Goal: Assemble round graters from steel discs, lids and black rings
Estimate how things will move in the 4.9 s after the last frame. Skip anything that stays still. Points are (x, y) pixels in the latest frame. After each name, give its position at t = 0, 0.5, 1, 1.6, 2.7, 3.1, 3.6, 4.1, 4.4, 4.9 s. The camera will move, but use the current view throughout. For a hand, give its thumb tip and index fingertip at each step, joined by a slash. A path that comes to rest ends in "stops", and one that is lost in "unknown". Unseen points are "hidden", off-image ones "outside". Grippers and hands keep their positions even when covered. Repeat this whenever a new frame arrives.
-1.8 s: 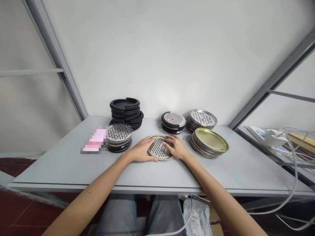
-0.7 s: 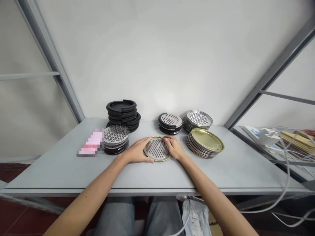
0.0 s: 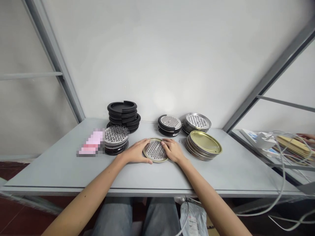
gold tin lid with blue printed underside: (156, 150) (156, 149) (156, 150) hidden (154, 157) (154, 157) (154, 157) (154, 157) (154, 157) hidden
shiny perforated steel cover: (198, 121) (198, 121) (198, 121) (196, 119) (186, 109) (155, 138) (154, 140) (155, 142) (154, 145) (153, 148)
right hand: (162, 143)/(159, 144) (163, 142)/(161, 143) (165, 142)/(162, 142) (193, 123)/(192, 122) (192, 115)/(191, 114) (167, 130)/(167, 131) (166, 133)/(166, 131) (165, 135)/(163, 135) (162, 137)/(161, 139) (162, 138)/(160, 141)

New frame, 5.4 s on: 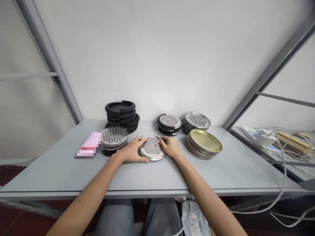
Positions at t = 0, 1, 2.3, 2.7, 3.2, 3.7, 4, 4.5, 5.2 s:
gold tin lid with blue printed underside: hidden hidden (156, 142) (154, 138) (152, 132) (155, 144) (153, 138) (153, 143) (152, 137)
shiny perforated steel cover: (152, 147) (152, 148) (156, 139) (154, 132) hidden hidden hidden hidden hidden
left hand: (147, 162)/(148, 139) (147, 162)/(147, 139) (149, 145)/(147, 140) (143, 137)/(144, 142) (144, 134)/(146, 133) (144, 134)/(148, 138) (143, 133)/(145, 136) (147, 136)/(143, 143) (147, 137)/(148, 135)

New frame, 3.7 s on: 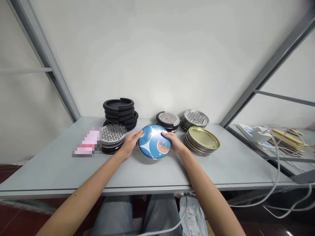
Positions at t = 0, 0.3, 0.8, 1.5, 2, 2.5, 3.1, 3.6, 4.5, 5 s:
gold tin lid with blue printed underside: (155, 142) (152, 136) (153, 140) (151, 134) (152, 137) (153, 140) hidden hidden hidden hidden
shiny perforated steel cover: hidden hidden hidden hidden (154, 137) (153, 136) (157, 142) stops
black ring holder with clip: (119, 104) (119, 104) (119, 104) (119, 104) (119, 104) (119, 104) (119, 104) (122, 104) (134, 101) (150, 128)
left hand: (143, 132)/(147, 136) (143, 131)/(144, 134) (146, 134)/(143, 141) (146, 135)/(148, 133) (148, 144)/(154, 135) (147, 141)/(149, 134) (150, 150)/(153, 141) (126, 112)/(123, 104) (121, 113)/(119, 107) (135, 123)/(141, 106)
right hand: (162, 133)/(160, 138) (165, 129)/(160, 133) (163, 129)/(159, 135) (165, 129)/(160, 127) (158, 140)/(157, 128) (155, 141)/(155, 135) (162, 156)/(160, 144) (150, 127)/(147, 121) (141, 106)/(136, 103) (176, 136)/(168, 127)

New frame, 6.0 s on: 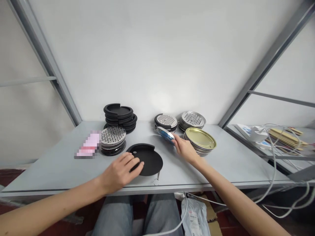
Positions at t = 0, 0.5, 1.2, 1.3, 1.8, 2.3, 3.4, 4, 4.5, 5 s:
shiny perforated steel cover: (166, 132) (163, 141) (155, 142) (152, 142) (151, 141) (154, 141) (153, 142) stops
black ring holder with clip: (145, 159) (147, 141) (147, 141) (147, 140) (148, 141) (152, 143) (152, 144) stops
left hand: (134, 165)/(142, 164) (147, 152)/(150, 146) (145, 151)/(146, 139) (144, 151)/(146, 141) (144, 150)/(144, 139) (145, 153)/(145, 139) (147, 152)/(145, 136) (146, 153)/(142, 136) (147, 154)/(143, 136) (147, 157)/(144, 140)
right hand: (172, 141)/(169, 135) (170, 151)/(165, 144) (159, 154)/(154, 149) (158, 154)/(153, 148) (158, 139)/(155, 138) (160, 152)/(158, 138) (162, 155)/(160, 135) (159, 155)/(158, 135) stops

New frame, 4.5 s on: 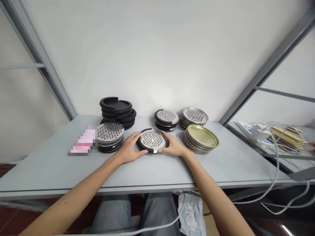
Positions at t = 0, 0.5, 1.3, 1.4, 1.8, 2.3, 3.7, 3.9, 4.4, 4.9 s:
gold tin lid with blue printed underside: hidden hidden (157, 140) (156, 138) (155, 130) hidden hidden hidden hidden hidden
shiny perforated steel cover: (153, 140) (152, 140) (156, 136) (155, 134) (155, 128) (163, 111) (167, 113) stops
black ring holder with clip: (153, 142) (152, 142) (153, 141) (153, 140) (154, 135) (163, 116) (166, 119) stops
left hand: (146, 151)/(143, 133) (147, 154)/(143, 136) (139, 136)/(144, 137) (137, 135)/(144, 136) (135, 131)/(143, 133) (140, 136)/(143, 135) (145, 145)/(147, 144) stops
right hand: (159, 152)/(159, 130) (158, 153)/(158, 132) (159, 147)/(157, 137) (158, 147)/(156, 140) (160, 139)/(160, 137) (177, 119)/(171, 112) (171, 122)/(168, 116) (171, 121)/(168, 115) (170, 121)/(168, 115) (169, 124)/(168, 116)

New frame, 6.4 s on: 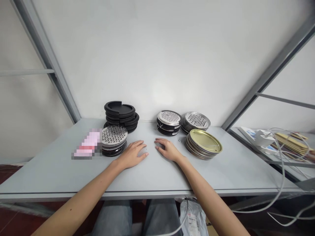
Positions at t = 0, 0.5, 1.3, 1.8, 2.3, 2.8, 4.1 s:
right hand: (157, 147)/(154, 142) (157, 147)/(154, 142) (157, 147)/(154, 142) (157, 147)/(154, 142) (157, 147)/(154, 143) (172, 141)/(168, 136) (192, 142)/(195, 144)

